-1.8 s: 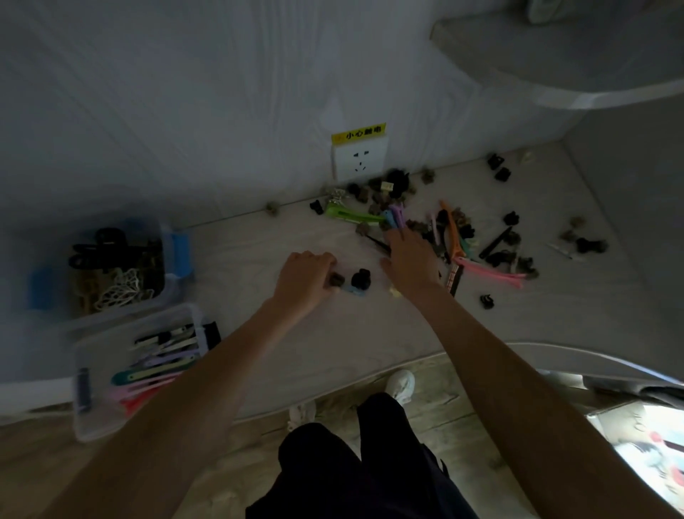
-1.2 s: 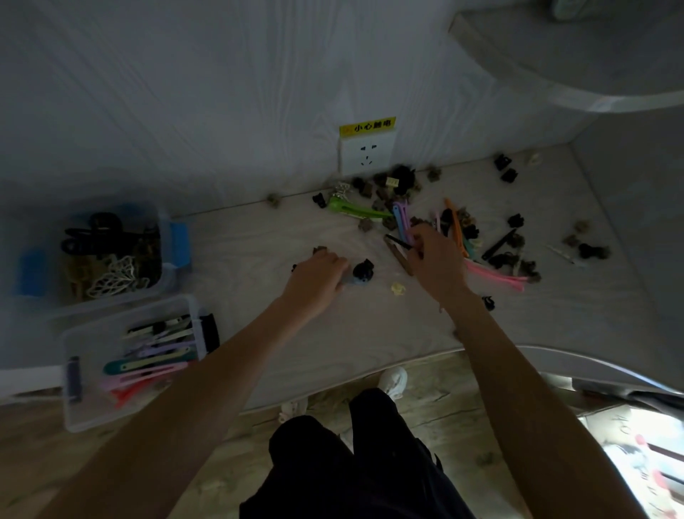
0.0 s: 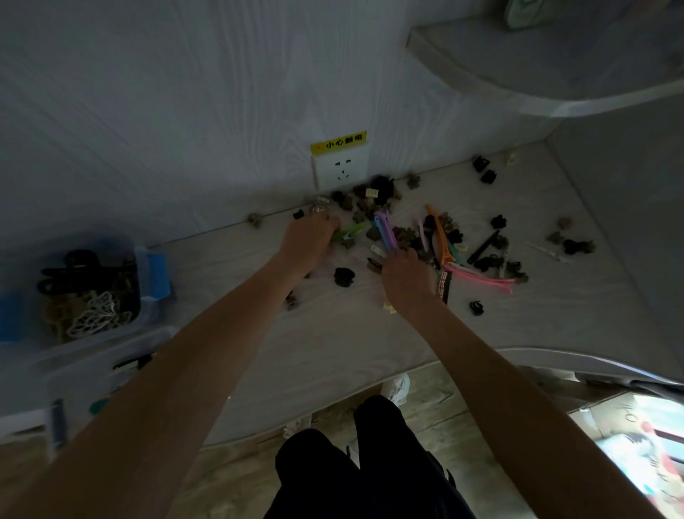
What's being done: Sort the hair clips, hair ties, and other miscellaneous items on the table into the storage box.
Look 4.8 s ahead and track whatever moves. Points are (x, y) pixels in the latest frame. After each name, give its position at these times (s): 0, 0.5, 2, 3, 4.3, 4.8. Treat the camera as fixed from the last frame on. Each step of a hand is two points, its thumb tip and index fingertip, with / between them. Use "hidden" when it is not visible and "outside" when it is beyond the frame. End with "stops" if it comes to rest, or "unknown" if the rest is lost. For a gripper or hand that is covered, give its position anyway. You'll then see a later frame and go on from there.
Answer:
green long hair clip: (349, 231) (308, 240) (135, 389) stops
bunch of pink and orange long clips: (455, 264) (455, 264) (455, 264) (454, 257) (432, 248) (384, 264)
black long hair clip: hidden hidden hidden (432, 293) (409, 288) (399, 289)
left hand: (328, 237)/(333, 226) (306, 258)/(304, 238) (316, 312)/(322, 288) (415, 285)/(404, 277) (386, 314)/(384, 294) (378, 290)/(368, 290)
right hand: (394, 262)/(395, 252) (396, 274)/(401, 264) (401, 320)/(409, 307) (483, 282)/(483, 278) (439, 260)/(447, 256) (418, 282)/(417, 273)

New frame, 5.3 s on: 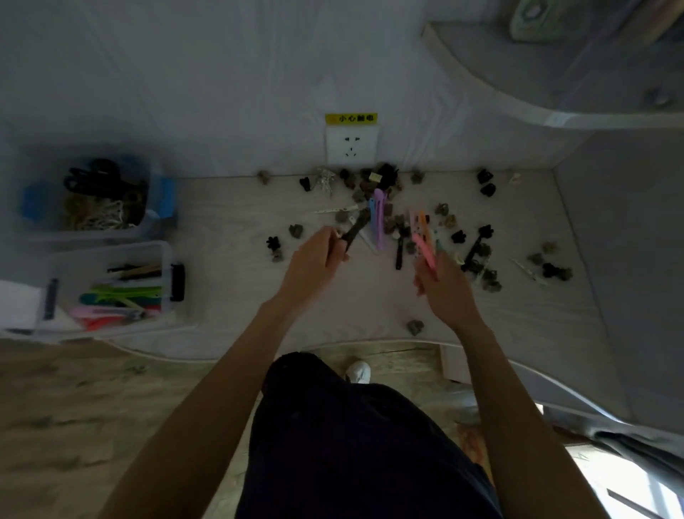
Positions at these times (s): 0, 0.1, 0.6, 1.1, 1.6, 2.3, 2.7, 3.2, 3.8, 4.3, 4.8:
bunch of pink and orange long clips: (423, 244) (404, 247) (160, 243) (102, 276) (126, 290) stops
black long hair clip: (355, 228) (317, 228) (116, 281) hidden hidden (124, 321) stops
purple long hair clip: (379, 218) (379, 218) (379, 218) (379, 218) (379, 218) (379, 218) (379, 218) (379, 218) (379, 218) (379, 211) (363, 210)
bunch of dark slim hair clips: hidden hidden hidden hidden (395, 254) (395, 254) (416, 226) (416, 227) (417, 225) (411, 224) (415, 212)
left hand: (343, 240)/(342, 244) (303, 238)/(307, 243) (78, 297)/(83, 286) (42, 297)/(51, 294) (147, 262)/(161, 253) (347, 220)/(350, 200) (315, 221)/(324, 215) (366, 230)/(371, 221) (342, 216)/(341, 210) (380, 232)/(370, 208) (349, 223)/(349, 207)
right hand: (417, 259)/(418, 266) (396, 261)/(397, 269) (154, 261)/(175, 263) (91, 285)/(110, 255) (206, 271)/(196, 262) (404, 227)/(411, 211) (426, 232)/(427, 228) (418, 224)/(421, 223) (422, 227)/(425, 233) (415, 236)/(422, 230) (416, 217)/(424, 216)

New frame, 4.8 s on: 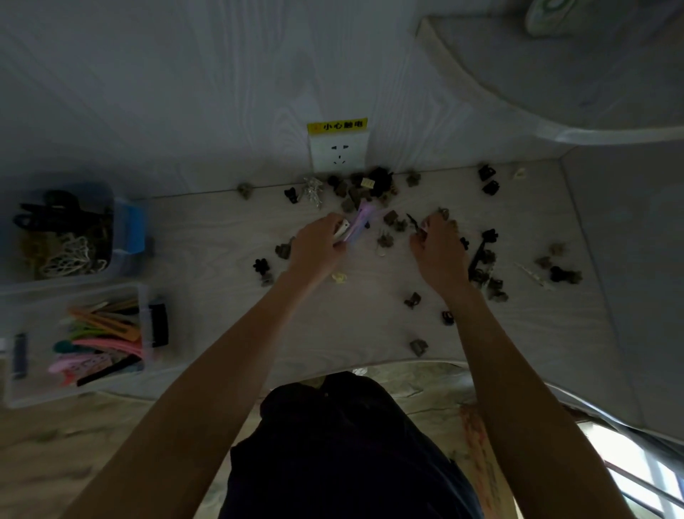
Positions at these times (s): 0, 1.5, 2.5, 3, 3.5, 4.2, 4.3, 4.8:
purple long hair clip: (358, 223) (336, 231) (248, 251) (112, 325) (113, 328) stops
bunch of dark slim hair clips: (416, 226) (352, 210) (345, 233) (107, 288) (96, 320) (81, 334) stops
left hand: (344, 239)/(342, 220) (322, 254)/(315, 236) (229, 273)/(225, 257) (80, 355)/(86, 319) (31, 347)/(33, 332) (279, 270)/(292, 250) (288, 267)/(297, 254) (296, 247)/(299, 249)
right hand: (416, 229)/(424, 227) (355, 205)/(368, 200) (339, 249)/(349, 253) (93, 309)/(103, 309) (86, 338)/(72, 310) (350, 292)/(350, 275) (359, 295)/(354, 278) (421, 316)/(421, 302)

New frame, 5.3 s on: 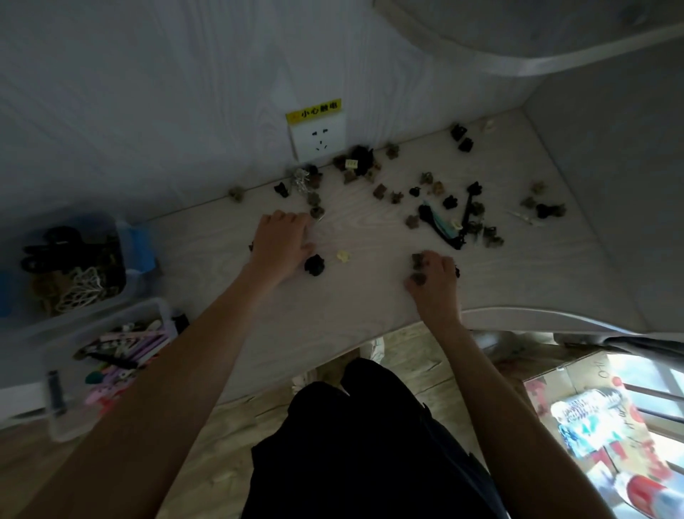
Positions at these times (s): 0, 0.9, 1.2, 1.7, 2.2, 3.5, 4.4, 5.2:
teal and black long clips: (442, 226) (442, 226) (442, 226) (442, 226) (422, 241) (429, 221) (189, 294) (83, 392)
thin black hair clip: (467, 211) (467, 211) (467, 211) (467, 211) (467, 211) (524, 204) (252, 271) (101, 359)
left hand: (314, 241)/(309, 218) (292, 239)/(294, 235) (309, 206)/(311, 204) (430, 226)/(441, 212) (417, 237)/(414, 222) (419, 223)/(415, 215) (181, 310)/(179, 295) (76, 406)/(84, 378)
right hand: (412, 278)/(421, 256) (329, 231)/(324, 230) (363, 214)/(360, 209) (487, 229)/(496, 226) (484, 226)/(492, 229) (525, 215)/(535, 200) (246, 284)/(256, 295) (110, 374)/(93, 345)

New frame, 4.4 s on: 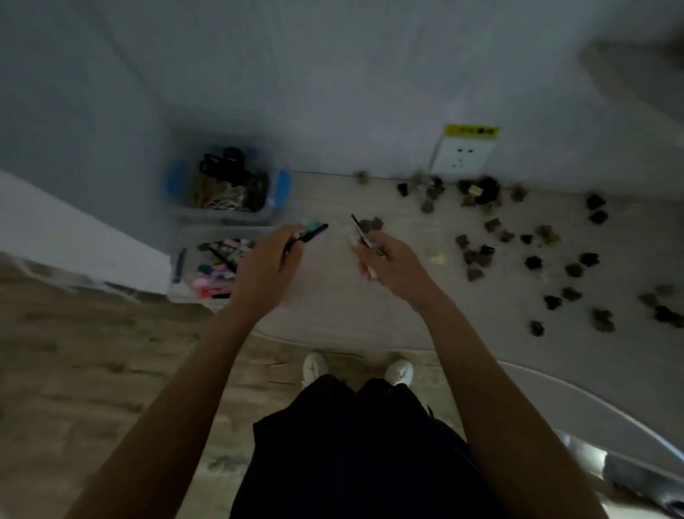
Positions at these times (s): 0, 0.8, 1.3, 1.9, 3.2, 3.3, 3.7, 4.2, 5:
teal and black long clips: (309, 232) (204, 271) hidden hidden hidden hidden hidden hidden hidden
thin black hair clip: (366, 235) (219, 254) (208, 248) hidden hidden hidden hidden hidden hidden
handful of small black and brown claw clips: hidden hidden hidden hidden (473, 257) (473, 257) (445, 255) (443, 264) (404, 235)
left hand: (300, 241)/(300, 230) (190, 279)/(203, 262) (185, 284)/(184, 255) (220, 267)/(222, 241) (427, 275)/(411, 222) (445, 277)/(431, 228) (454, 275)/(430, 234) (436, 286)/(427, 250) (393, 237)/(394, 217)
right hand: (355, 244)/(358, 256) (221, 267)/(219, 242) (219, 285)/(217, 280) (239, 271)/(244, 252) (539, 297)/(584, 295) (536, 285)/(572, 281) (449, 263)/(462, 241) (449, 295)/(464, 252) (397, 245)/(404, 217)

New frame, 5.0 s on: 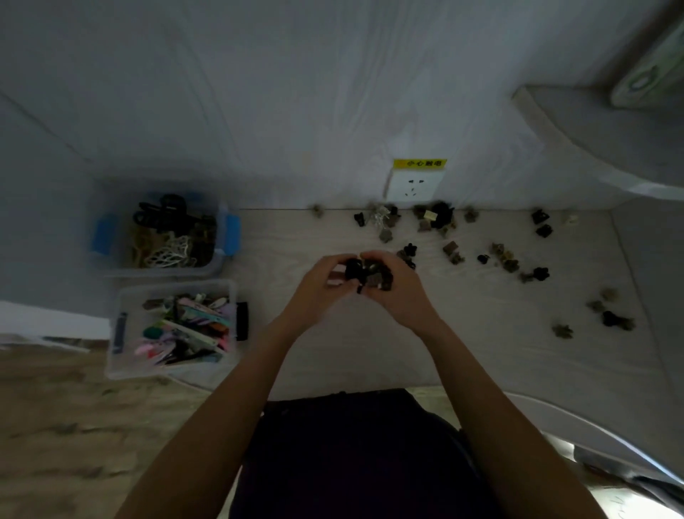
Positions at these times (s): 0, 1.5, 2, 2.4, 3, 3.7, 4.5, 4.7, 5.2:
handful of small black and brown claw clips: (364, 274) (187, 234) hidden hidden hidden hidden hidden hidden hidden
handful of small dark claw clips: (407, 254) (407, 254) (382, 245) (370, 246) (339, 257) (143, 244) (173, 237) hidden hidden
handful of black, clear and cream claw clips: (434, 216) (434, 216) (434, 216) (434, 216) (434, 216) (434, 216) (434, 216) (434, 216) (402, 224)
left hand: (354, 278)/(353, 256) (332, 258)/(325, 218) (347, 245)/(340, 204) (354, 254)/(359, 234) (330, 277)/(328, 248) (126, 257)/(122, 231) (364, 244)/(356, 205) (382, 241)/(368, 201) (408, 235)/(392, 210)
right hand: (358, 285)/(363, 255) (399, 290)/(425, 256) (371, 258)/(391, 226) (367, 259)/(377, 232) (336, 263)/(339, 245) (162, 241)/(149, 213) (413, 259)/(415, 235) (435, 233)/(463, 209) (408, 230)/(412, 214)

